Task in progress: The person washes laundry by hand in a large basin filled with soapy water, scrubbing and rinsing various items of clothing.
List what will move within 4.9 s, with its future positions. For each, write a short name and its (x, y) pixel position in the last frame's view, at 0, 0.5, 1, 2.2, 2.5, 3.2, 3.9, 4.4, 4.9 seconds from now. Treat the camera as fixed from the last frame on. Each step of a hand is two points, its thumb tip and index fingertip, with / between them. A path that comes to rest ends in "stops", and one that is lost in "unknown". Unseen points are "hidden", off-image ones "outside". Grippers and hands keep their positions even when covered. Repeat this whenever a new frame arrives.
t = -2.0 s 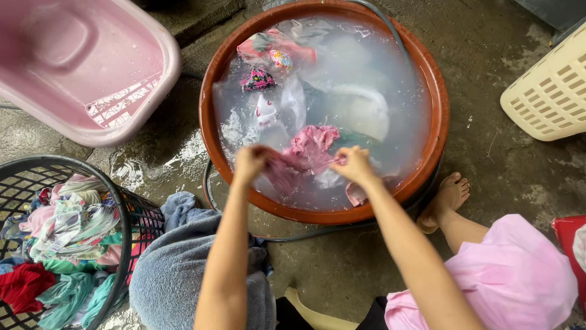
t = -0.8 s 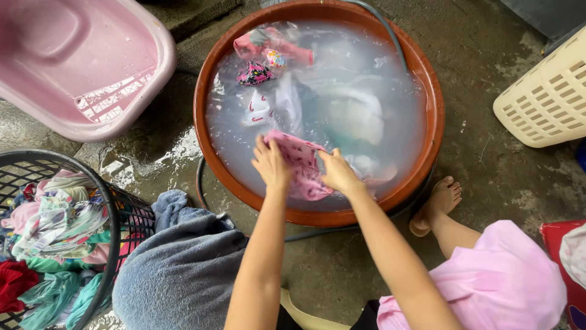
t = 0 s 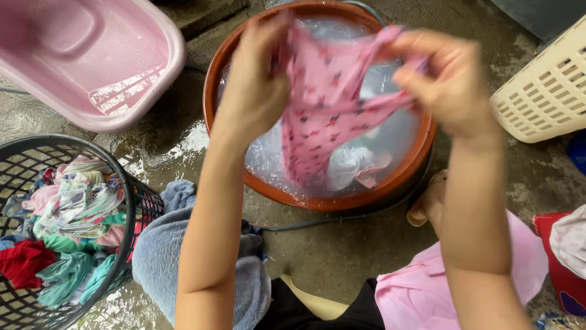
pink patterned underwear: (325, 101) (320, 157) (363, 149) (321, 206) (333, 230) (114, 172) (74, 272) stops
plain white underwear: (348, 167) (348, 167) (348, 167) (348, 167) (348, 167) (348, 167) (363, 94) (335, 177) (312, 175)
left hand: (274, 71)/(290, 38) (314, 165)/(323, 151) (313, 182)/(310, 164) (301, 171)/(313, 184) (335, 219)/(335, 228) (158, 134)/(155, 134) (301, 162)/(293, 140) (304, 160)/(291, 160) (280, 160)/(285, 153)
right hand: (397, 83)/(388, 62) (325, 160)/(326, 134) (383, 155)/(384, 144) (330, 188)/(331, 196) (298, 267)/(303, 268) (344, 178)/(342, 157) (394, 48)/(393, 66) (355, 150)/(368, 140) (332, 163)/(332, 160)

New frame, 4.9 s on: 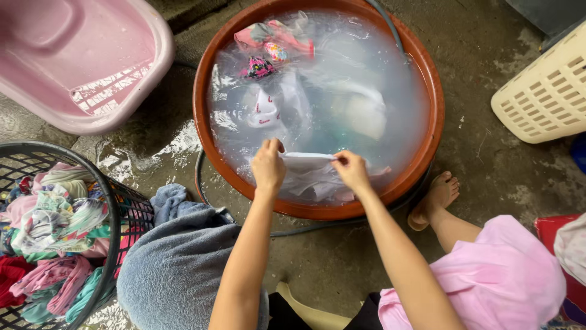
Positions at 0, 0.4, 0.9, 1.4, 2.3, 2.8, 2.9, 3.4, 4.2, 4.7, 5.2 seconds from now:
plain white underwear: (309, 172) (328, 144) (314, 165) (336, 134) (315, 173) (331, 187) (331, 172) (341, 217) (316, 231) (311, 251) outside
left hand: (275, 158)/(281, 151) (292, 124)/(292, 121) (311, 183)/(312, 164) (299, 139)/(305, 117) (309, 196)/(309, 181) (333, 187)/(315, 141) (331, 196)/(311, 143) (334, 219)/(342, 199) (327, 211)/(327, 222) (335, 236)/(324, 242) (102, 156)/(47, 134)
right hand: (332, 162)/(332, 158) (358, 139)/(347, 132) (318, 167)/(319, 161) (382, 127)/(369, 110) (333, 178)/(328, 156) (323, 170)/(325, 159) (336, 164)/(341, 156) (340, 195)/(327, 190) (295, 272)/(299, 271) (281, 270)/(276, 263) (269, 146)/(253, 122)

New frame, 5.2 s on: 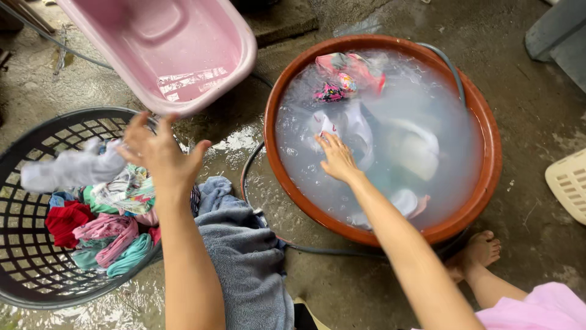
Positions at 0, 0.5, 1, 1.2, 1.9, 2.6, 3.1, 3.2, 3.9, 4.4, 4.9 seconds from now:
plain white underwear: (71, 169) (82, 200) stops
white underwear with red print: (322, 128) (339, 195) (385, 164) (375, 167) (347, 169) (335, 176) (412, 176) (417, 170) (350, 204) (466, 134) (377, 213)
left hand: (207, 140)/(176, 113) (244, 152)/(236, 129) (355, 169)/(350, 154) (336, 153)/(337, 154) (337, 176)/(323, 153) (367, 205)/(371, 198) (374, 178)/(381, 172) (360, 169)/(369, 166) (328, 206)/(327, 195) (379, 101)/(389, 105) (363, 205)/(381, 188)
right hand: (323, 164)/(315, 139) (340, 195)/(338, 185) (390, 143)/(394, 127) (400, 143)/(405, 129) (361, 170)/(355, 161) (368, 203)/(377, 183) (427, 166)/(429, 152) (444, 169)/(446, 154) (373, 203)/(362, 186) (517, 126)/(502, 93) (372, 201)/(370, 189)

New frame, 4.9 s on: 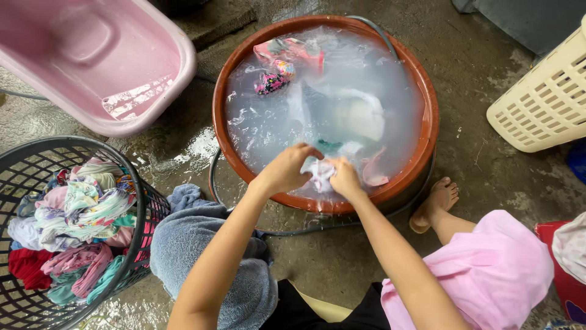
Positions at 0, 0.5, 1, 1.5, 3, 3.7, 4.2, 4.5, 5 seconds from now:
white underwear with red print: (320, 174) (372, 134) (311, 184) (283, 206) hidden (44, 185) stops
pale white underwear: (350, 151) (350, 151) (350, 151) hidden hidden (333, 131) (314, 163) (309, 173) (328, 161)
cream cloth with white band: (359, 115) (359, 115) (359, 115) (359, 115) (359, 115) (359, 115) (359, 115) (359, 115) (352, 105)
left hand: (309, 170)/(320, 151) (324, 165)/(318, 140) (313, 178)/(313, 158) (310, 183)/(314, 184) (152, 147)/(143, 126) (302, 120)/(302, 116) (277, 151)/(289, 144) (299, 177)/(293, 174) (308, 168)/(305, 166)
right hand: (325, 169)/(321, 157) (397, 127)/(416, 108) (329, 184)/(324, 176) (342, 189)/(327, 193) (340, 165)/(350, 136) (359, 101)/(371, 106) (333, 152)/(335, 153) (318, 165)/(324, 165) (342, 132)/(359, 119)

